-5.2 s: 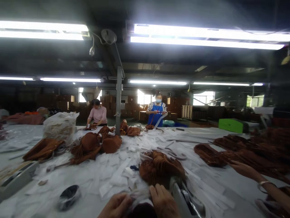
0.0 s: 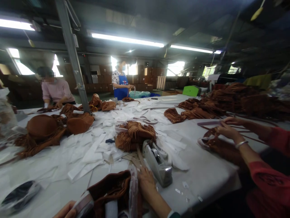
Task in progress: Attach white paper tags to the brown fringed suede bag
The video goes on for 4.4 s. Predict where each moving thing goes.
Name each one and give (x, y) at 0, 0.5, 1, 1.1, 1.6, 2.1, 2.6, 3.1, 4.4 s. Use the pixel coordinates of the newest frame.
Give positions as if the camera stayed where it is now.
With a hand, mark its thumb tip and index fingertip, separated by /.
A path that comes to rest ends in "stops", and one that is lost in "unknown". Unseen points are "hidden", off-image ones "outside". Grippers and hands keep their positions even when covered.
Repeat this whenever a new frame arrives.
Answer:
brown fringed suede bag: hidden hidden (104, 217) outside outside outside outside outside outside
small brown cardboard strip: hidden hidden hidden hidden (142, 172) (120, 189) outside (67, 212) outside
right hand: (140, 174)/(137, 174) (155, 185)/(150, 185) (145, 178)/(144, 183) (145, 176)/(143, 181) (146, 174)/(146, 175) unknown

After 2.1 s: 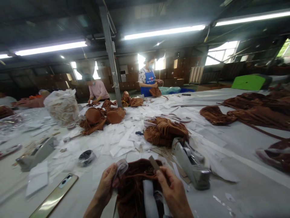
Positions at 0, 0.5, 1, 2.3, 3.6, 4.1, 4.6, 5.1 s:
brown fringed suede bag: (137, 191) (137, 195) (134, 196) outside outside outside outside outside
small brown cardboard strip: (159, 172) (129, 182) (126, 172) (122, 189) hidden hidden hidden hidden
left hand: (118, 163)/(121, 170) (119, 168)/(122, 171) (123, 177)/(122, 172) (120, 203)/(113, 211) (143, 190)/(156, 184) unknown

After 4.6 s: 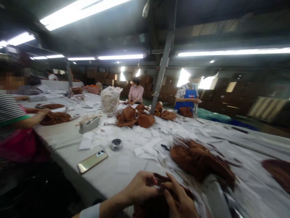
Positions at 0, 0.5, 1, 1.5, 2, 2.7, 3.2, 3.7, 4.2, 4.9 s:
brown fringed suede bag: (153, 204) (156, 217) outside (157, 216) outside (180, 213) (181, 215) outside outside outside
piece of clear tape: hidden hidden hidden hidden hidden outside outside outside (172, 196) (173, 195)
left hand: (162, 194)/(158, 189) (165, 197)/(160, 201) (167, 197)/(160, 204) (161, 191)/(160, 195) (169, 194)/(166, 194) (172, 190)/(168, 197) (171, 190)/(169, 194) (178, 198)/(175, 200) (172, 202)/(172, 204) (173, 197)/(171, 198)
right hand: (170, 188)/(168, 172) (169, 193)/(160, 189) (173, 200)/(163, 193) (170, 198)/(162, 188) (206, 204)/(201, 193) outside outside outside (173, 195)/(175, 212) (176, 198)/(172, 205)

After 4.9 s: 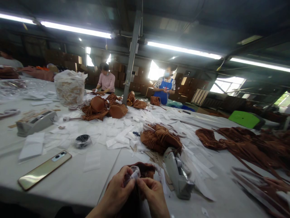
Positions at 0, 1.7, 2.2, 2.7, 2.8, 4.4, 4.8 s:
brown fringed suede bag: (135, 195) (136, 194) (133, 194) (130, 191) (128, 190) (118, 164) (110, 148)
left hand: (135, 177)/(134, 178) (129, 175)/(132, 167) (116, 153)/(119, 159) (119, 177)/(118, 163) (117, 173)/(119, 168) (109, 158)/(110, 151) (97, 145)/(99, 139)
right hand: (138, 178)/(135, 183) (127, 186)/(125, 172) (164, 183)/(163, 176) (150, 190)/(152, 184) (150, 189)/(154, 183) unknown

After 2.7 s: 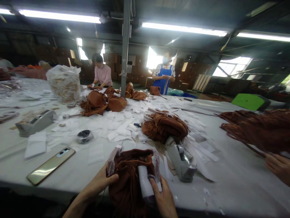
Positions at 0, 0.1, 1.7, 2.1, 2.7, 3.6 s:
brown fringed suede bag: (131, 180) (130, 179) (117, 156) (108, 141) (95, 97) (95, 97)
left hand: (118, 169)/(118, 155) (117, 165)/(120, 159) (107, 151)/(109, 144) (93, 140)/(95, 133) (105, 128)/(106, 128) (133, 174)/(129, 172)

